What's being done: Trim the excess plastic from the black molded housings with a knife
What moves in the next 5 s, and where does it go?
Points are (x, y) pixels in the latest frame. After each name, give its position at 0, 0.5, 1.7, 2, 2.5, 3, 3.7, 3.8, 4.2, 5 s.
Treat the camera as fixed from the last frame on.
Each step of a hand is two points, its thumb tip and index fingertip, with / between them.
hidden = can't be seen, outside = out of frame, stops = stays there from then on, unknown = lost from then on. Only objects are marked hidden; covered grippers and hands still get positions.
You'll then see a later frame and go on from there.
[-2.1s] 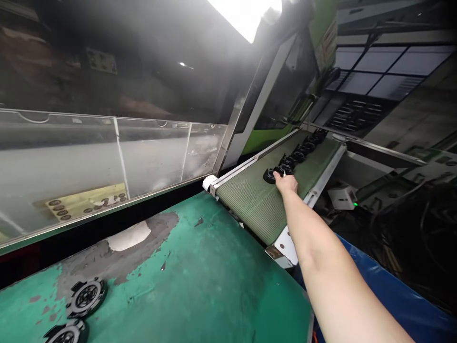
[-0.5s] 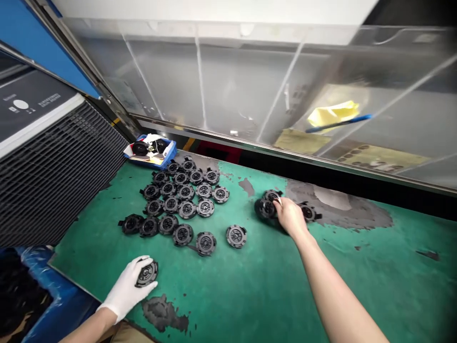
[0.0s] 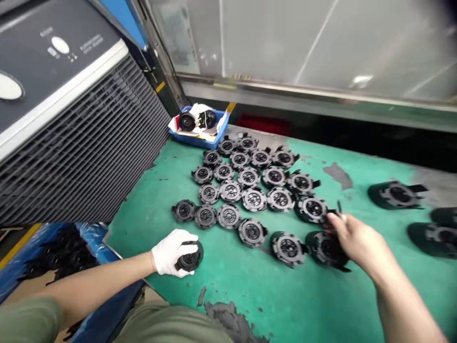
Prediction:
black round molded housing with tabs: (190, 255) (185, 258) (193, 275) (191, 276) (191, 273) (193, 272) (192, 272) (190, 275) (183, 274) (197, 272)
slim craft knife: (340, 211) hidden (219, 305) (216, 313) (207, 314) (201, 304) (224, 297) (222, 295) (214, 305) (205, 300)
left hand: (187, 270)/(194, 248) (183, 281)/(194, 246) (192, 265)/(202, 261) (191, 264)/(199, 259) (177, 299)/(204, 264) (178, 302)/(206, 262) (188, 270)/(206, 263) (190, 269)/(204, 264) (156, 302)/(204, 259) (183, 294)/(205, 264)
right hand: (324, 216)/(329, 222) (258, 277)/(261, 269) (217, 312)/(217, 302) (215, 315)/(214, 305) (204, 319)/(205, 301) (203, 319)/(201, 301) (221, 304)/(221, 291) (221, 302)/(221, 288) (216, 312)/(215, 300) (202, 312)/(205, 293)

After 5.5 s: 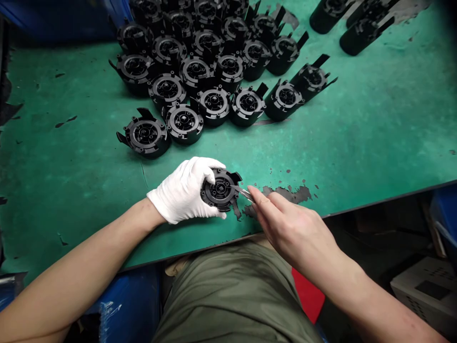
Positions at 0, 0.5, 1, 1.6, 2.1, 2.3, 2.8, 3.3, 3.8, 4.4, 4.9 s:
slim craft knife: (250, 197) (248, 192) (246, 185) (245, 186) (249, 191) (248, 192) (245, 194) (245, 194) (244, 192) stops
left hand: (225, 217)/(213, 183) (225, 216)/(226, 170) (227, 217)/(229, 175) (232, 215)/(228, 179) (232, 217)/(228, 179) (231, 216)/(228, 179) (231, 216)/(228, 177) (232, 216)/(228, 179) (235, 218)/(227, 180) (230, 217)/(228, 178) (234, 218)/(228, 180)
right hand: (259, 208)/(251, 187) (276, 205)/(252, 187) (272, 185)/(247, 178) (268, 178)/(244, 177) (266, 201)/(252, 185) (275, 206)/(252, 185) (274, 209)/(250, 188) (278, 212)/(253, 187) (278, 212)/(250, 187) (276, 206)/(248, 185) (278, 207)/(248, 186)

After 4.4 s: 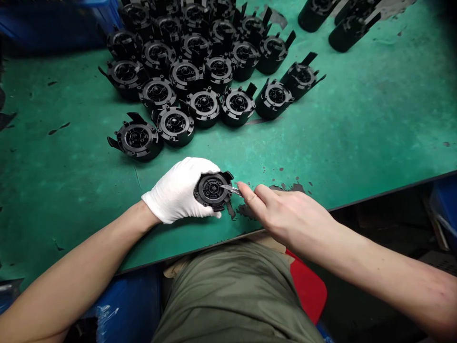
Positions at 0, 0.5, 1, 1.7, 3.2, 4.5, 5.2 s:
slim craft knife: (236, 191) (235, 191) (246, 187) (240, 186) (238, 192) (236, 199) (237, 190)
left hand: (223, 216)/(220, 178) (227, 218)/(220, 180) (227, 218)/(222, 184) (225, 216)/(221, 182) (224, 213)/(221, 179) (224, 218)/(222, 166) (225, 208)/(221, 168)
right hand: (268, 204)/(241, 185) (271, 205)/(240, 185) (267, 193)/(251, 181) (272, 186)/(244, 177) (275, 196)/(242, 184) (254, 206)/(242, 196) (258, 198)/(243, 186)

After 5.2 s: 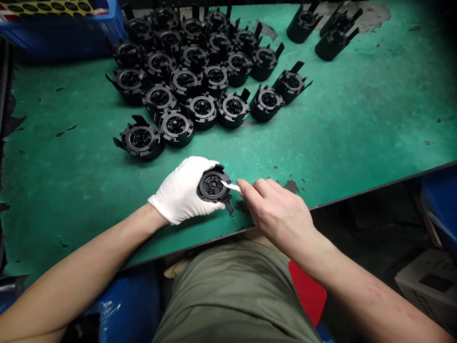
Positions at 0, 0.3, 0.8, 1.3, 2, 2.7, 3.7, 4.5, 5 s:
slim craft knife: (234, 188) (252, 191) (242, 185) (238, 188) (249, 198) (239, 182) (258, 185) (263, 167) (267, 172)
left hand: (224, 205)/(219, 167) (224, 207)/(219, 166) (218, 207)/(226, 177) (221, 205)/(225, 181) (223, 208)/(222, 165) (223, 207)/(224, 156) (221, 209)/(218, 152) (231, 214)/(228, 164) (230, 213)/(228, 162)
right hand: (255, 194)/(240, 183) (256, 197)/(247, 183) (248, 190)/(240, 186) (250, 186)/(242, 182) (250, 202)/(233, 187) (244, 184)/(231, 182) (260, 191)/(250, 177) (261, 177)/(248, 158) (273, 177)/(261, 155)

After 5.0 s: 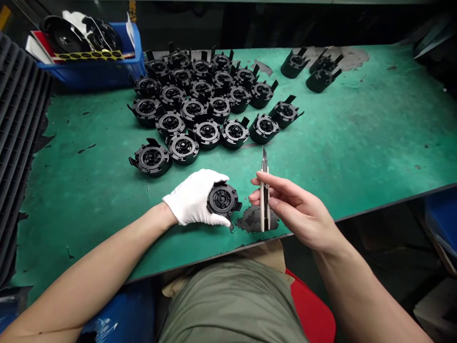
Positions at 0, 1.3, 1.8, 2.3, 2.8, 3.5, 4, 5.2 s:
slim craft knife: (265, 192) (278, 164) (267, 192) (275, 216) (277, 177) (280, 182) (282, 182) (289, 184)
left hand: (231, 230)/(230, 181) (232, 229)/(227, 190) (232, 228)/(229, 182) (233, 228)/(230, 183) unknown
right hand: (270, 197)/(259, 177) (244, 177)/(242, 182) (239, 194)/(236, 193) (242, 202)/(235, 194) (248, 181)/(240, 183) (253, 187)/(244, 182) (253, 187)/(244, 182) (261, 175)/(256, 165)

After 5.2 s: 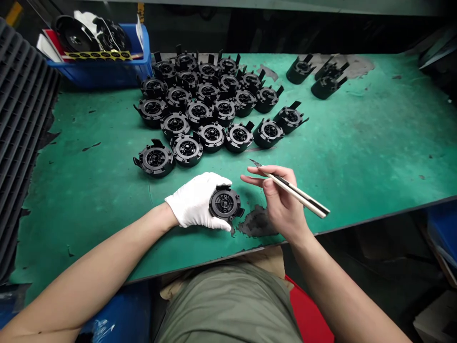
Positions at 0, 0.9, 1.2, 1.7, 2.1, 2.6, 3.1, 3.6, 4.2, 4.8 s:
slim craft knife: (291, 190) (248, 208) (247, 208) (246, 210) (259, 213) (247, 214) (241, 212) (242, 212) (269, 216) (248, 211)
left hand: (231, 234)/(231, 185) (227, 235)/(234, 183) (228, 233)/(234, 184) (228, 232)/(234, 185) (232, 225)/(226, 177) (234, 233)/(219, 192) (235, 233)/(226, 187) (234, 233)/(228, 187) (232, 229)/(235, 185) (235, 232)/(226, 195)
right hand: (264, 180)/(259, 170) (263, 222)/(249, 203) (266, 222)/(250, 204) (269, 219)/(248, 205) (266, 222)/(253, 204) (256, 229)/(245, 205) (251, 226)/(243, 206) (253, 226)/(243, 209) (269, 221)/(259, 208) (257, 227)/(251, 204)

